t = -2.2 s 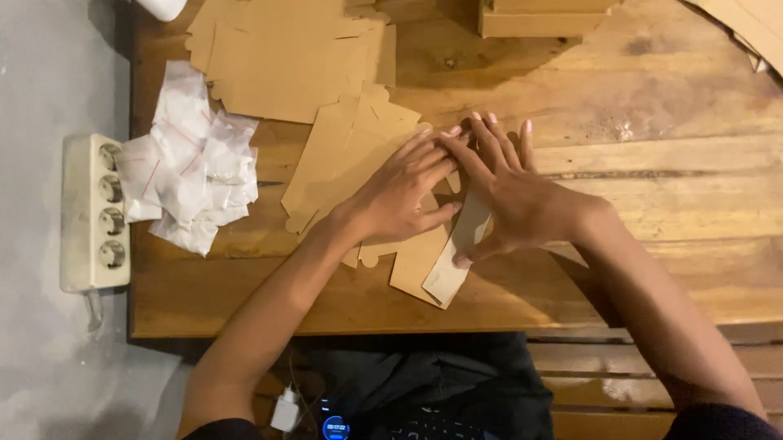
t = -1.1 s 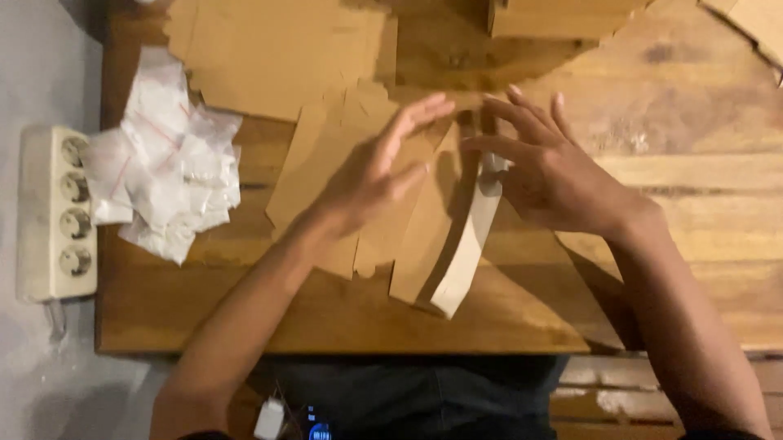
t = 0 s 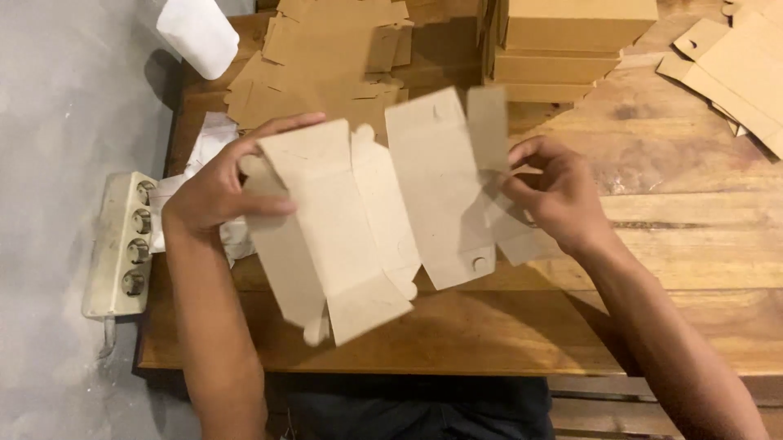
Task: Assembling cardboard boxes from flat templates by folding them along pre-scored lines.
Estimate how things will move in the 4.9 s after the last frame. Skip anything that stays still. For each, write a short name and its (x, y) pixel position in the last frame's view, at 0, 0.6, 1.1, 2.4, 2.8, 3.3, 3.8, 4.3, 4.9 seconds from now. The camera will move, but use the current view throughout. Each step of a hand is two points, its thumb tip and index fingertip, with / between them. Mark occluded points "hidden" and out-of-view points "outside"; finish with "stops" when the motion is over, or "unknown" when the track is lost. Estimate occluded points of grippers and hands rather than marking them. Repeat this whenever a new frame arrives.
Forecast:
flat die-cut cardboard box template: (382, 214) (390, 242) (391, 242) (396, 251) (397, 252) (398, 252) (400, 253) (424, 241) (442, 236)
left hand: (303, 217)/(307, 120) (454, 260)/(440, 165) (470, 283)/(451, 192) (471, 263)/(463, 211) (469, 259)/(467, 201) (470, 264)/(464, 214) (469, 251)/(461, 188) (403, 202)/(388, 130) (344, 245)/(332, 203)
right hand: (498, 179)/(509, 164) (479, 180)/(474, 185) (476, 187)/(476, 171) (476, 262)/(470, 154) (482, 309)/(465, 163) (474, 254)/(479, 141) (468, 187)/(473, 161) (511, 162)/(513, 147) (525, 144)/(535, 130)

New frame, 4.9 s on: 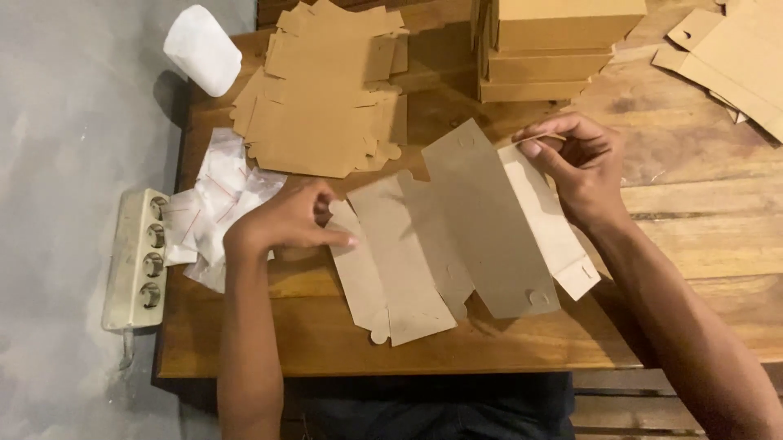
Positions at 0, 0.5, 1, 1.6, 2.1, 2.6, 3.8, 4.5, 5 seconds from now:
flat die-cut cardboard box template: (447, 235) (445, 222) (386, 227) (381, 229) stops
left hand: (351, 249)/(337, 209) (336, 190)/(335, 177) (338, 144)/(341, 116) (442, 219)/(410, 171) (469, 251)/(436, 169) (468, 265)/(438, 168) (468, 262)/(436, 168) (469, 266)/(434, 169) (468, 268)/(433, 170)
right hand: (524, 141)/(532, 127) (529, 144)/(538, 131) (465, 245)/(477, 242) (474, 265)/(473, 262) (489, 239)/(466, 182) (484, 258)/(453, 169) (480, 259)/(458, 164) (450, 233)/(471, 175) (479, 261)/(517, 206)

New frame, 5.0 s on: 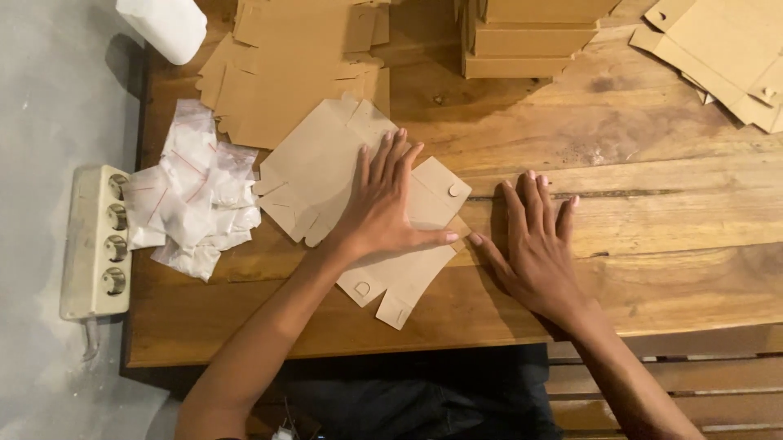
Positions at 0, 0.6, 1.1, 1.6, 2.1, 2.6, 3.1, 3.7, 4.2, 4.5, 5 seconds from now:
flat die-cut cardboard box template: (365, 209) (362, 209) (364, 209) (364, 211) (364, 207) (366, 207) (363, 208) (369, 244) (367, 253) (366, 246) (390, 242)
left hand: (456, 245)/(420, 145) (455, 244)/(420, 146) (455, 244)/(420, 146) (455, 245)/(420, 146) (457, 244)/(420, 145) (458, 243)/(421, 145) (458, 244)/(420, 146) (455, 236)/(410, 155) (443, 217)/(388, 152) (419, 209)/(372, 147) (405, 214)/(435, 152)
right hand: (467, 237)/(504, 182) (438, 206)/(480, 142) (445, 212)/(488, 152) (465, 236)/(512, 176) (443, 212)/(483, 148) (438, 212)/(475, 152) (462, 236)/(498, 177) (476, 252)/(469, 217) (466, 336)/(465, 303) (480, 297)/(476, 285) (492, 202)/(475, 178)

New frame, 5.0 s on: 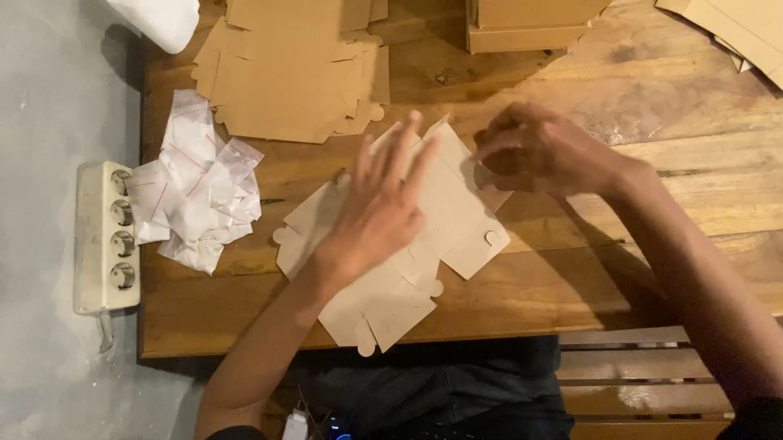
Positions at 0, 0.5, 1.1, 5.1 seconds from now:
left hand: (406, 205)/(435, 140) (476, 258)/(495, 206) (472, 243)/(489, 220) unknown
right hand: (499, 190)/(480, 165) (518, 203)/(492, 103) (498, 223)/(491, 98) (495, 237)/(465, 135)

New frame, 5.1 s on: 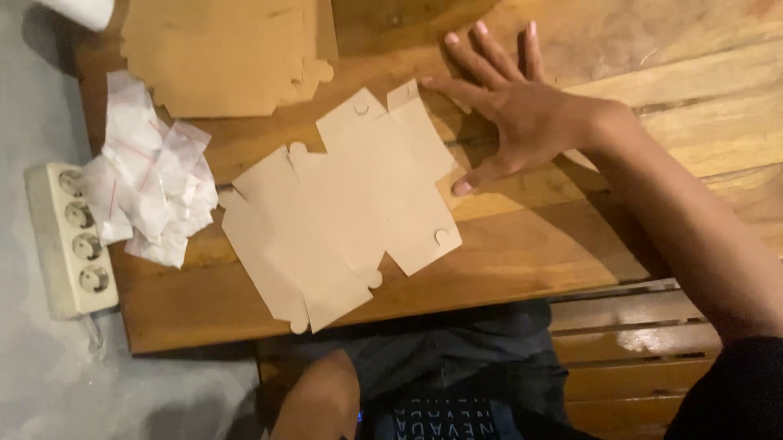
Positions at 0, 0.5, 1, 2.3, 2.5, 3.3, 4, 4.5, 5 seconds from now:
flat die-cut cardboard box template: (343, 205) (345, 198) (339, 200) (336, 202) (333, 203) (331, 209) stops
right hand: (463, 191)/(422, 73) (463, 190)/(423, 70) (459, 186)/(416, 64) (452, 195)/(436, 34) (438, 208)/(426, 39) (449, 194)/(468, 181) (426, 204)/(398, 182) (424, 210)/(410, 99) (414, 212)/(409, 82)

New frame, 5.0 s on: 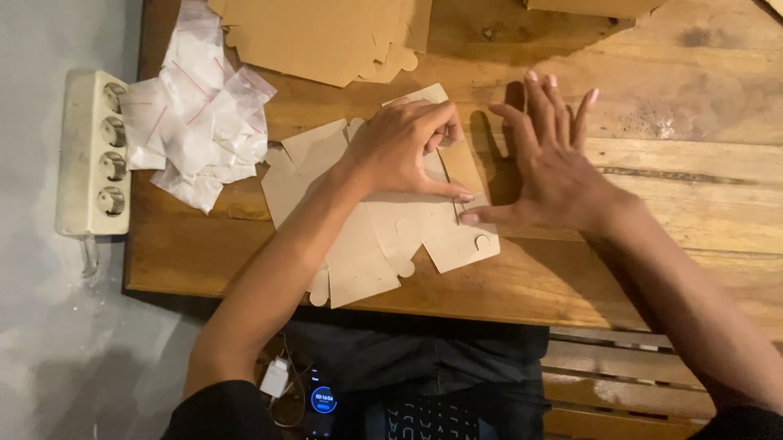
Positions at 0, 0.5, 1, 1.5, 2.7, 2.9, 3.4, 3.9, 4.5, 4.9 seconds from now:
left hand: (471, 203)/(447, 144) (472, 203)/(443, 149) (471, 202)/(443, 152) (471, 200)/(444, 152) (476, 201)/(446, 154) (475, 200)/(447, 155) (474, 199)/(443, 152) (474, 203)/(441, 153) (464, 201)/(440, 154) (455, 206)/(438, 148)
right hand: (466, 227)/(490, 104) (435, 226)/(474, 110) (483, 228)/(515, 94) (473, 228)/(503, 96) (483, 220)/(518, 92) (482, 221)/(518, 85) (444, 227)/(476, 105) (477, 220)/(513, 88) (440, 233)/(478, 100) (489, 217)/(509, 90)

